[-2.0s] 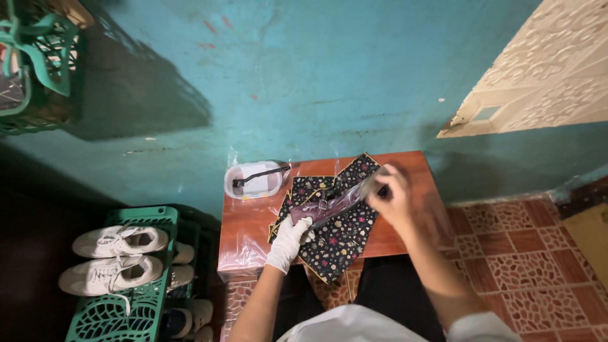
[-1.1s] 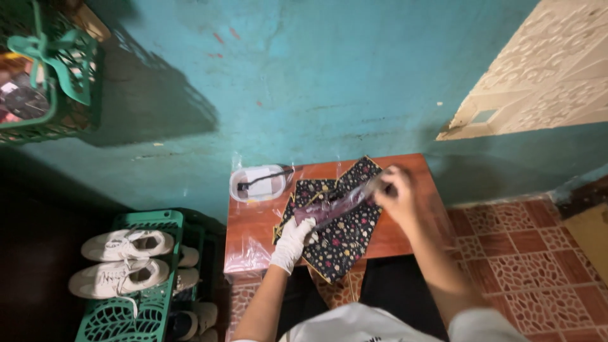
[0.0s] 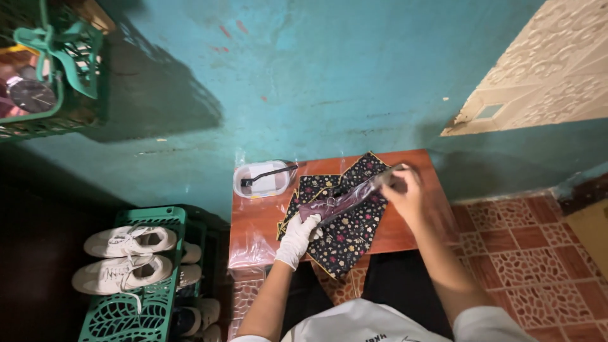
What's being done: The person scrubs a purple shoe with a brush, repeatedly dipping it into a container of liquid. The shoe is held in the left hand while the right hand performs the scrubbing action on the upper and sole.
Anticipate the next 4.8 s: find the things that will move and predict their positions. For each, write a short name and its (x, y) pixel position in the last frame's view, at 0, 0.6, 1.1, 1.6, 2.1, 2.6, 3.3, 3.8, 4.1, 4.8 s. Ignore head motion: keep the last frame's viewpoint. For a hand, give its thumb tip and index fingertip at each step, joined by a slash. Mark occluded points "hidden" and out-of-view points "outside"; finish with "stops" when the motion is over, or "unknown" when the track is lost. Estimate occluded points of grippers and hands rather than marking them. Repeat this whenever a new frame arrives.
wooden scrub brush: (389, 176) (392, 178) (382, 180) (393, 177) (379, 185) (385, 177) (378, 184) (383, 177) (389, 178) (375, 193)
right hand: (380, 184)/(391, 171) (385, 186)/(397, 174) (375, 190)/(386, 174) (383, 183)/(395, 171) (375, 194)/(383, 176) (379, 183)/(388, 170) (373, 197)/(381, 178) (377, 181)/(385, 168) (382, 187)/(393, 174) (368, 204)/(379, 183)

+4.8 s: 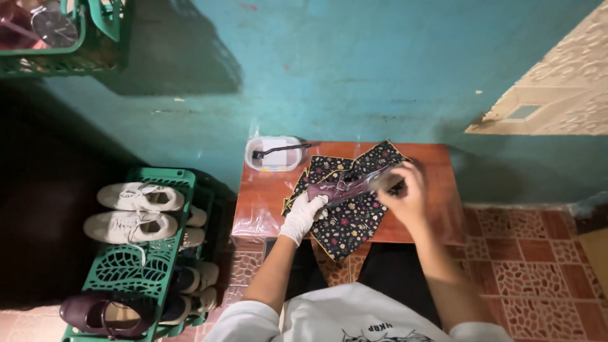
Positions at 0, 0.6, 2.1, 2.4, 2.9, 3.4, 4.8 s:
wooden scrub brush: (387, 181) (382, 181) (387, 186) (368, 194) (399, 184) (361, 197) (382, 183)
right hand: (378, 190)/(392, 170) (372, 189)/(388, 171) (373, 193)/(395, 176) (352, 209)/(368, 189) (384, 196)/(409, 181) (348, 216)/(363, 195) (369, 194)/(392, 170)

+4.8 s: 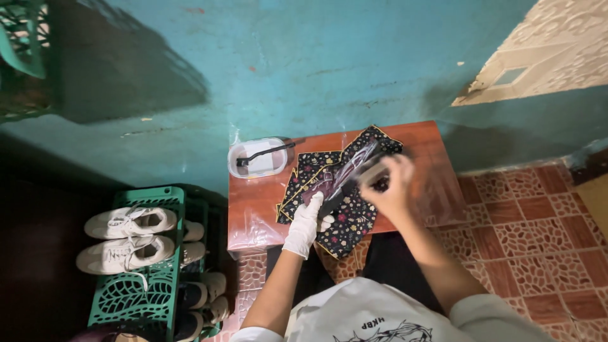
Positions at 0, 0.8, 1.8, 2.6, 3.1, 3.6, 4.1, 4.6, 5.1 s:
purple strap shoe: (340, 178) (342, 178) (342, 177) (347, 181) (353, 186) (349, 184) (354, 185) stops
wooden scrub brush: (373, 173) (360, 192) (378, 173) (360, 185) (381, 176) (357, 195) (371, 182) (366, 186) (380, 180)
left hand: (322, 192)/(321, 206) (327, 193)/(326, 206) (327, 193)/(328, 207) (337, 195)/(332, 202) (337, 202)/(329, 205) (328, 199)/(325, 206) (337, 201)/(330, 205) (342, 206)/(333, 205) (349, 212)/(339, 210)
right hand: (362, 186)/(382, 158) (350, 212)/(362, 178) (365, 187)/(388, 162) (347, 205)/(367, 174) (367, 190)/(393, 164) (344, 213)/(351, 195) (356, 195)/(367, 179) (360, 201)/(366, 185) (371, 199)/(383, 182)

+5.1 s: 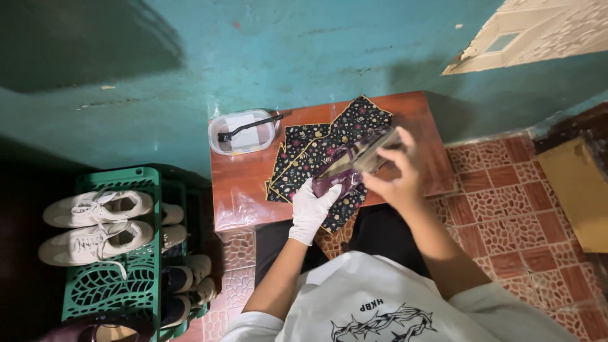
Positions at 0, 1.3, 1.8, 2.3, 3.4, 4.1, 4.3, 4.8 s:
wooden scrub brush: (376, 152) (348, 173) (346, 177) (343, 183) (356, 169) (342, 186) (353, 169) (337, 197)
left hand: (343, 186)/(331, 184) (339, 199)/(323, 167) (334, 195)/(331, 178) (331, 193)/(325, 179) (336, 194)/(319, 176) (332, 197)/(318, 175) (336, 195)/(316, 174) (337, 199)/(314, 175)
right hand: (366, 172)/(380, 153) (338, 190)/(352, 155) (340, 199)/(345, 162) (334, 196)/(343, 162) (349, 183)/(359, 151) (338, 196)/(339, 168) (347, 188)/(354, 152) (335, 218)/(331, 179)

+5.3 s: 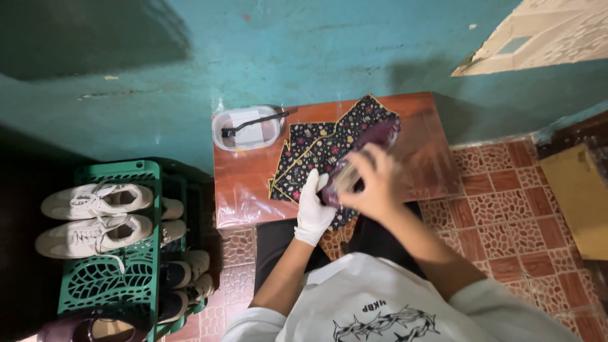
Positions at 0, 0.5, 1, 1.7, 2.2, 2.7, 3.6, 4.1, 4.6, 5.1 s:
purple strap shoe: (360, 159) (361, 156) (363, 156) (364, 157) (364, 158) (363, 155) (359, 153) (354, 152) stops
wooden scrub brush: (349, 176) (345, 182) (342, 186) (352, 169) (344, 194) (346, 189) (371, 173) (362, 186) (384, 161) (366, 182)
left hand: (338, 196)/(314, 170) (335, 197)/(314, 170) (339, 200)/(323, 172) (337, 198)/(323, 173) (336, 201)/(323, 173) (337, 199)/(321, 169) (342, 199)/(330, 169) (350, 201)/(330, 162) (346, 197)/(311, 162) (350, 193)/(316, 155)
right hand: (342, 186)/(347, 153) (338, 196)/(341, 158) (337, 209)/(341, 162) (344, 188)/(353, 141) (342, 214)/(333, 165) (341, 208)/(339, 162) (362, 192)/(383, 149) (353, 207)/(374, 165) (370, 178)/(408, 143) (353, 206)/(382, 168)

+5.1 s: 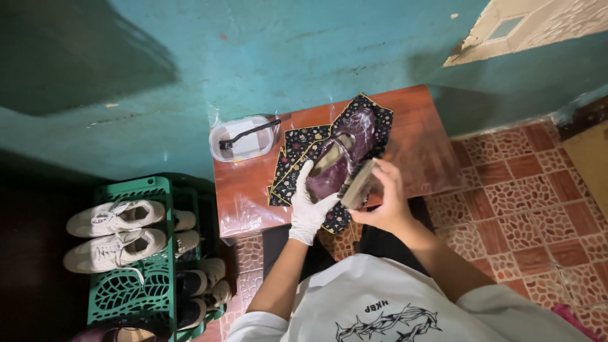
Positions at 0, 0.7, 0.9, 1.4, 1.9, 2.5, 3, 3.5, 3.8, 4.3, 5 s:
purple strap shoe: (342, 154) (337, 149) (339, 146) (346, 159) (345, 156) (342, 152) (344, 155) (349, 151) (351, 153) (350, 153) (358, 151)
wooden scrub brush: (360, 184) (355, 168) (350, 179) (370, 171) (382, 152) (362, 159) (351, 173) (341, 192) (345, 192) (366, 165) (352, 181)
left hand: (344, 196)/(309, 160) (321, 179)/(300, 162) (331, 177)/(304, 161) (324, 176)/(312, 165) (323, 177)/(313, 168) (323, 176)/(312, 171) (320, 177)/(317, 175) (321, 178)/(314, 176) (327, 178)/(319, 176) (333, 179)/(327, 181) (331, 187)/(337, 186)
right hand: (350, 209)/(373, 169) (342, 186)/(367, 151) (337, 196)/(357, 160) (363, 189)/(379, 153) (370, 172)/(401, 135) (350, 174)/(372, 139) (343, 184)/(353, 149) (332, 213)/(335, 177) (337, 213)/(339, 175) (355, 182)/(374, 147) (344, 196)/(358, 159)

